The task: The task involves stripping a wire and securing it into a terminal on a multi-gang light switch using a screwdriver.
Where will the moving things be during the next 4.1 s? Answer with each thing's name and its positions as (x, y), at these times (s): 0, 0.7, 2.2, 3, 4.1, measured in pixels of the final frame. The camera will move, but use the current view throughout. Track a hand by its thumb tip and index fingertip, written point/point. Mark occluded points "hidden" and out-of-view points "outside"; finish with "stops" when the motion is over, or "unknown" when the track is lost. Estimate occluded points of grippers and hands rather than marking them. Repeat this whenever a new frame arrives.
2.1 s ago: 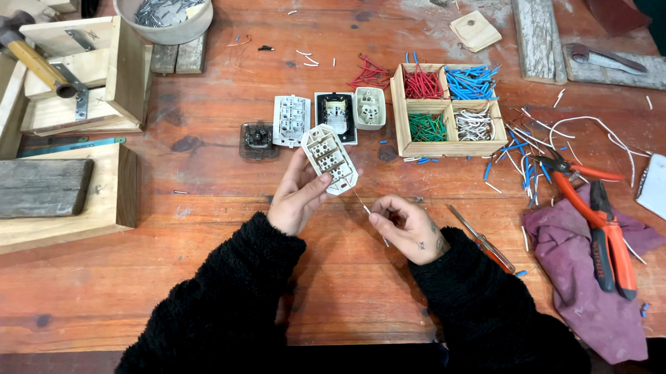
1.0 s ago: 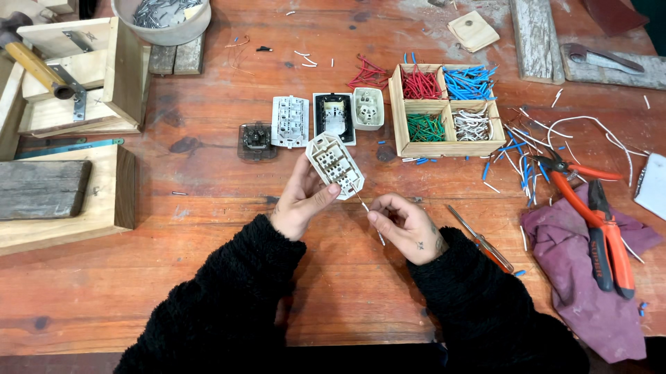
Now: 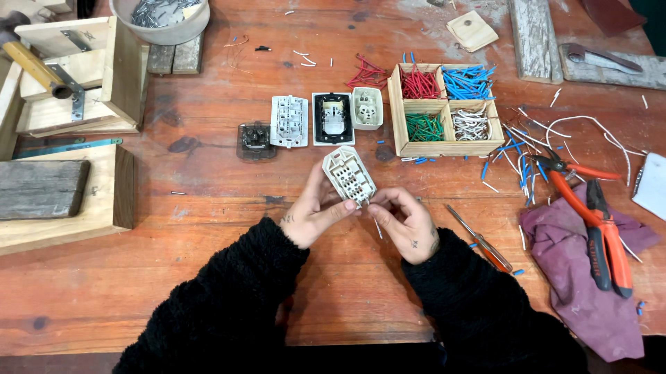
cream multi-gang light switch: (349, 177) (353, 188) (364, 211) (354, 198) (349, 192)
short stripped white wire: (376, 220) (370, 233) (365, 249) (362, 239) (365, 244)
left hand: (353, 205)/(340, 153) (367, 224)/(352, 173) (370, 235)/(367, 187) (363, 217)/(356, 173) (364, 222)/(348, 171)
right hand: (371, 206)/(371, 200) (364, 216)/(373, 209) (383, 202)/(380, 198) (375, 210)/(364, 193) (485, 250)/(488, 232)

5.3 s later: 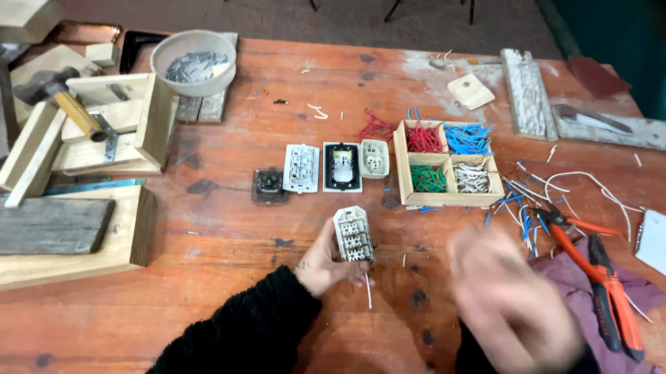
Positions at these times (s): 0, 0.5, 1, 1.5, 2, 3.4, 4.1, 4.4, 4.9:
orange-handled screwdriver: hidden hidden (444, 228) (388, 223) (384, 212) (374, 214) (378, 211) (381, 211) (370, 215)

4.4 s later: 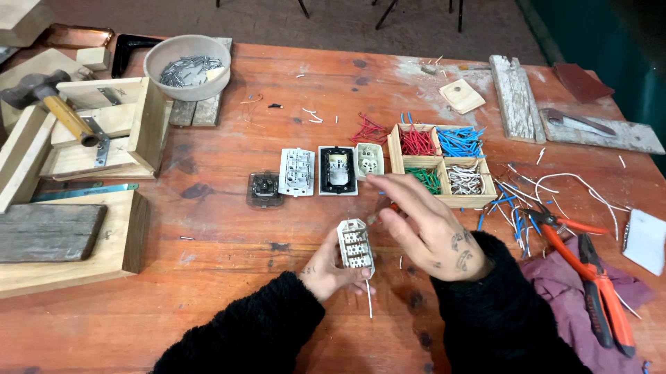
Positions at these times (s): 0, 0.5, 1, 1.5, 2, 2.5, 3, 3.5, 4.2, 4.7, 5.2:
orange-handled screwdriver: (383, 213) (373, 217) (384, 211) (377, 210) stops

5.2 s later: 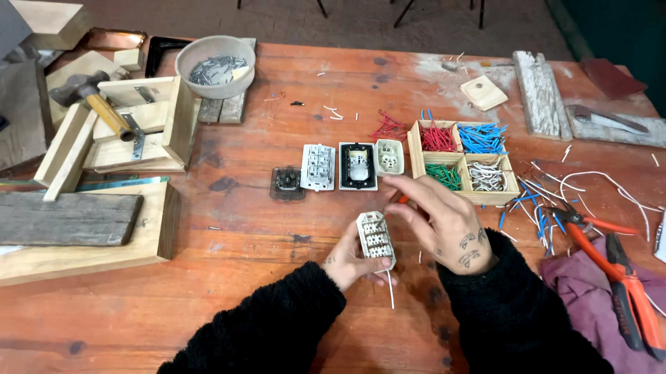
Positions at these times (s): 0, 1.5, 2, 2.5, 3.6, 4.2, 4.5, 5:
orange-handled screwdriver: (396, 202) (399, 203) (407, 204) (411, 208) (391, 207) (394, 206) (396, 206) (405, 213)
right hand: (392, 204)/(384, 173) (394, 213)/(388, 185) (405, 209)/(395, 183) (393, 211)/(391, 173) (389, 218)/(383, 189) (391, 212)/(382, 190) (390, 215)/(381, 185) (388, 217)/(381, 186)

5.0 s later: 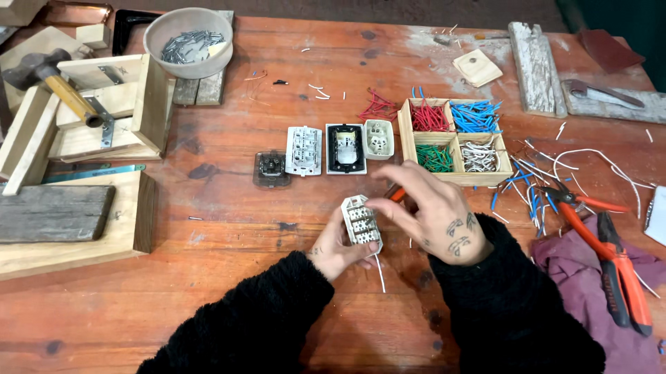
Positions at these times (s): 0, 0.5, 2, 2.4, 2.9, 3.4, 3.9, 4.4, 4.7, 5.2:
cream multi-gang light switch: (361, 224) (360, 216) (356, 212) (353, 214) (351, 213) (350, 210) (354, 209) (351, 211) (353, 214) (360, 220)
short stripped white wire: (380, 273) (385, 262) (384, 252) (380, 252) (379, 251) (379, 248) (381, 249) (377, 249) (381, 254) (383, 263)
left hand: (376, 243)/(359, 201) (373, 242)/(357, 200) (356, 223)/(353, 196) (355, 221)/(350, 194) (354, 224)/(350, 196) (356, 227)/(347, 191) (357, 228)/(347, 190) (357, 229)/(347, 193) (355, 231)/(348, 192) (359, 229)/(364, 207)
right hand: (375, 202)/(368, 168) (383, 207)/(373, 177) (382, 203)/(367, 173) (381, 201)/(370, 172) (388, 195)/(373, 164) (384, 201)/(373, 166) (384, 203)/(373, 171) (399, 206)/(378, 186) (386, 198)/(391, 182) (400, 197)/(388, 175)

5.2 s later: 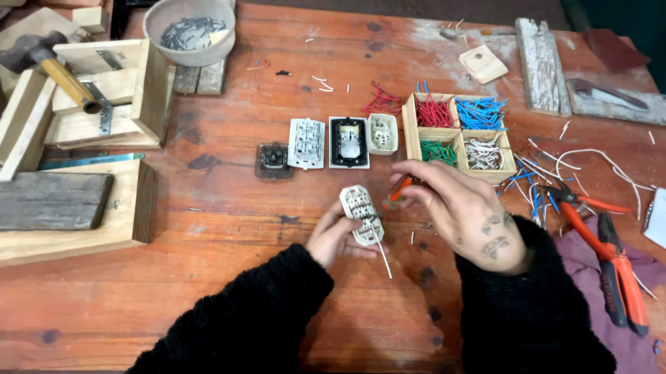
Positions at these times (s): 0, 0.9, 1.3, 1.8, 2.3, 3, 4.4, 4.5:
short stripped white wire: (384, 259) (381, 263) (378, 257) (380, 258) (376, 251) stops
orange-handled screwdriver: (396, 194) (400, 197) (395, 192) (396, 201) (390, 196) (383, 201) (388, 196) (382, 202)
left hand: (361, 224)/(365, 202) (360, 224)/(366, 208) (356, 218)/(361, 203) (359, 225)/(359, 200) (352, 220)/(353, 199) (351, 219)/(351, 198) stops
right hand: (406, 192)/(394, 170) (395, 194)/(413, 181) (409, 194)/(400, 175) (384, 196)/(407, 187) (401, 198)/(395, 178) (403, 205)/(388, 184) (396, 200)/(389, 184) (399, 204)/(383, 189)

